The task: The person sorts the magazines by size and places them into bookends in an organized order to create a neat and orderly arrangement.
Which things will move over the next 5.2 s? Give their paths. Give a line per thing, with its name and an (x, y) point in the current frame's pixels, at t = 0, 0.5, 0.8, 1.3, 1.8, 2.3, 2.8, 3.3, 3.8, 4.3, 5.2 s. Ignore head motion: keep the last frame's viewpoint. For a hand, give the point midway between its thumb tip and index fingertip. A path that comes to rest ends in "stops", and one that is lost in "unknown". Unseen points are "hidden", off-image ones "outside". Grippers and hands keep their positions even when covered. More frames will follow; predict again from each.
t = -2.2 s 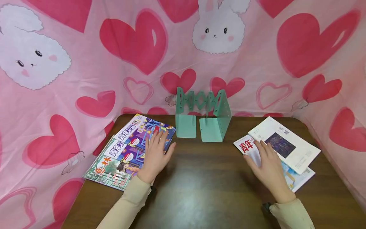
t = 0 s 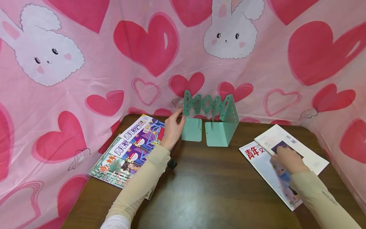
white book with dark square picture: (291, 151) (293, 152) (294, 153) (297, 155) (286, 145) (283, 136) (275, 142) (263, 142) (254, 141) (245, 135) (235, 120)
right hand: (279, 160) (280, 160) (283, 160) (286, 156) (289, 154) (292, 152) (288, 154) (276, 158) (265, 160) (256, 150) (243, 130)

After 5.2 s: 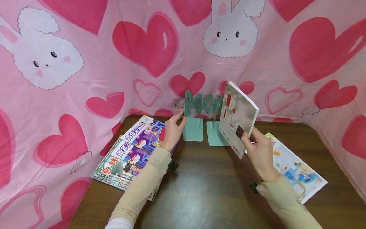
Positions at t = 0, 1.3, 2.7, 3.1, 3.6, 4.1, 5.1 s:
white book with dark square picture: (237, 120) (225, 114) stops
right hand: (246, 129) (229, 125) (224, 127) (222, 128) (223, 128) (226, 131) (261, 166)

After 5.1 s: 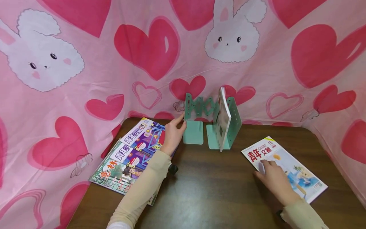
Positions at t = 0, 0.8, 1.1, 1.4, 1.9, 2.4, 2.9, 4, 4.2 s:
white magazine with red title and dark back cover: (284, 172) (284, 172) (284, 171) (285, 169) (287, 167) (282, 158) (278, 140) stops
right hand: (261, 170) (268, 179) (268, 180) (271, 178) (277, 174) (284, 168) (290, 161) (293, 166) (291, 169)

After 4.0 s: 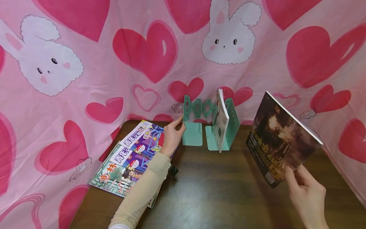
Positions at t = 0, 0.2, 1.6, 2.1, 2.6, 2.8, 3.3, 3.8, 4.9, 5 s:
white magazine with red title and dark back cover: (279, 140) (277, 141) (236, 142) (226, 132) (218, 124) (215, 121) (208, 116) (207, 114) (206, 117) (206, 117)
right hand: (291, 165) (289, 168) (247, 164) (233, 151) (224, 141) (220, 138) (213, 130) (210, 127) (206, 134) (206, 135)

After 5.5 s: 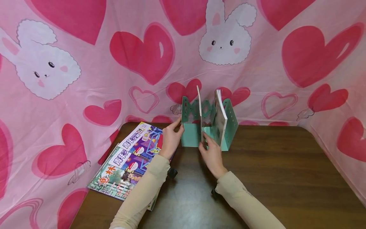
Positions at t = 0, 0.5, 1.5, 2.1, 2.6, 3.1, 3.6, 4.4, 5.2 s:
left hand: (182, 120) (182, 120) (182, 130) (185, 146) (186, 152) (188, 156) (181, 156) (136, 144) (122, 149)
right hand: (202, 138) (201, 140) (221, 149) (231, 153) (241, 137) (239, 121) stops

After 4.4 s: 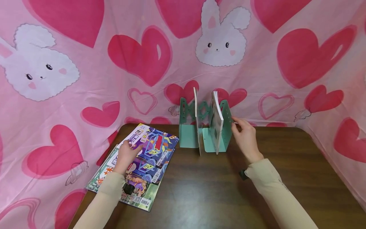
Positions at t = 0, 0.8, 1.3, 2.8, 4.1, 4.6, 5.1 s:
purple illustrated magazine: (149, 144) (148, 144) (147, 143) (145, 142) (143, 130) (148, 130) (157, 133)
left hand: (134, 145) (120, 150) (122, 148) (129, 144) (134, 133) (140, 136) (150, 143)

